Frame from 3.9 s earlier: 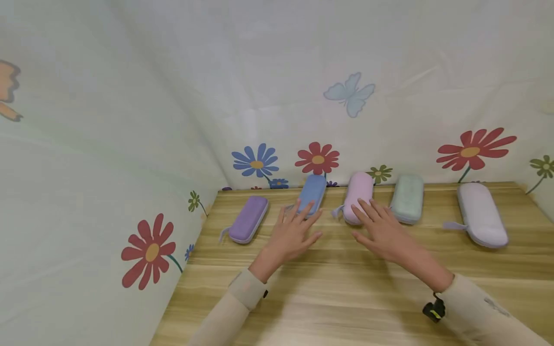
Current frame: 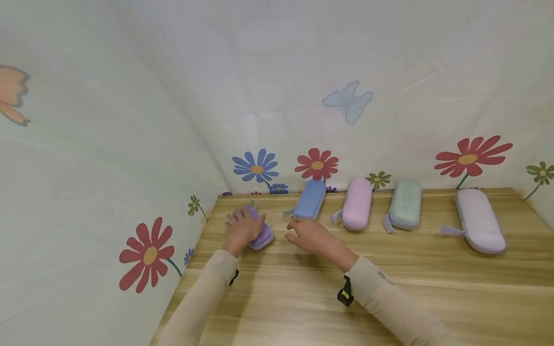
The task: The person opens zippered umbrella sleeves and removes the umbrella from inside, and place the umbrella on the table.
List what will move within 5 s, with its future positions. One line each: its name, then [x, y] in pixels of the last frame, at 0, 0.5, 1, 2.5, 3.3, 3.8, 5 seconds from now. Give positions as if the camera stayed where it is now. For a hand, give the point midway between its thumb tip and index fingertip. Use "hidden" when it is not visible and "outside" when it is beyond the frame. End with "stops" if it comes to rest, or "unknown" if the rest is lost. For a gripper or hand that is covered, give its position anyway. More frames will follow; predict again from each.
purple zippered umbrella case: [255, 228] [254, 228] [259, 237] [261, 232] [261, 231] [262, 232] [267, 240]
left hand: [249, 209] [251, 211] [264, 227] unknown
right hand: [281, 231] [282, 229] [284, 228] [277, 242] [285, 235] [286, 229] [291, 231]

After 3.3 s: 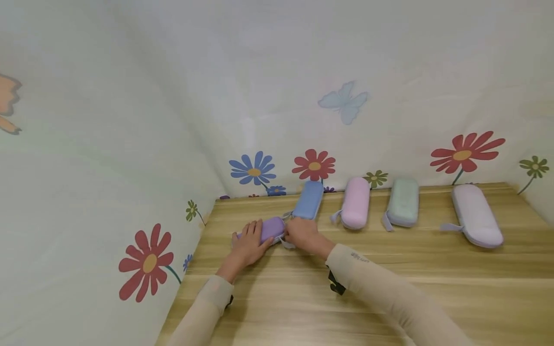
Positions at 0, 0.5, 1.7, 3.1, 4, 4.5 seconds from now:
right hand: [285, 236] [286, 231] [290, 233] [275, 251] [279, 244] [280, 242]

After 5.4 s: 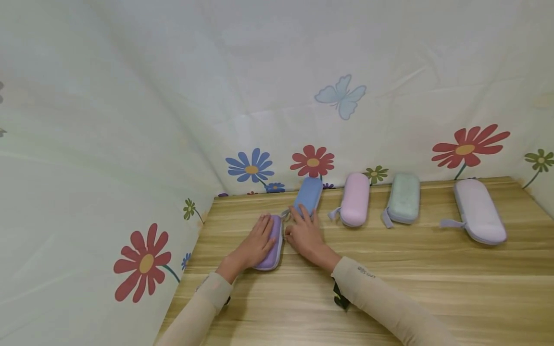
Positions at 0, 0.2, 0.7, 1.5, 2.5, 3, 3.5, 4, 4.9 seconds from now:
left hand: [269, 226] [271, 229] [276, 235] [260, 223] [264, 220] [267, 224] [265, 226] stops
right hand: [280, 234] [283, 232] [290, 226] [289, 242] [283, 252] [281, 248] [278, 244] [278, 241] [276, 232]

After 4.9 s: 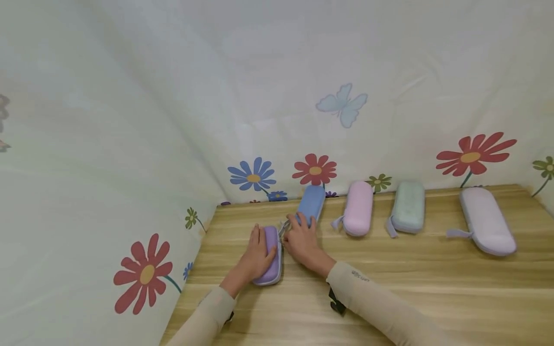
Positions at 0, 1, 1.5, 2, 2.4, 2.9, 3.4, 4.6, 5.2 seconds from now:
purple zippered umbrella case: [267, 255] [257, 242] [256, 242] [251, 236] [255, 233] [258, 233] [258, 233] [255, 228] [251, 229]
left hand: [264, 235] [256, 224] [254, 225] [262, 231] [263, 224] [255, 217] [260, 221] [237, 208] [237, 230]
right hand: [278, 240] [288, 233] [292, 233] [295, 232] [296, 231] [292, 230] [288, 229] stops

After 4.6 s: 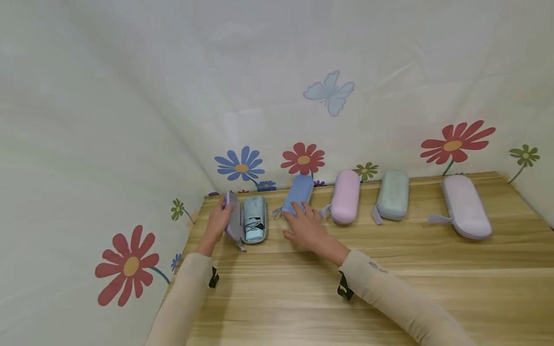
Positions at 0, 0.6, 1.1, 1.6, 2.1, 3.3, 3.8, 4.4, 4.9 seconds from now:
left hand: [225, 199] [226, 221] [232, 221] [235, 213] [234, 214] unknown
right hand: [277, 220] [274, 221] [271, 221] [260, 218] [248, 208] [245, 208] [246, 207] [247, 210] [249, 203]

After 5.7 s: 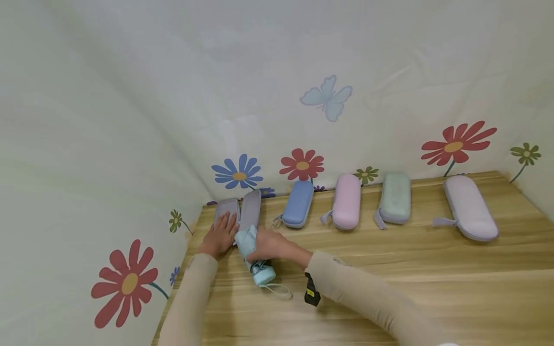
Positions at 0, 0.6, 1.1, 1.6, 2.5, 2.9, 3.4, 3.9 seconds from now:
light blue folded umbrella: [255, 256] [252, 267] [243, 261] stops
left hand: [232, 218] [233, 218] [234, 219] [233, 214] [251, 212] [284, 214] [295, 203] [299, 196]
right hand: [248, 244] [246, 267] [235, 255] [235, 251] [297, 212] [339, 202] [340, 204] [328, 205]

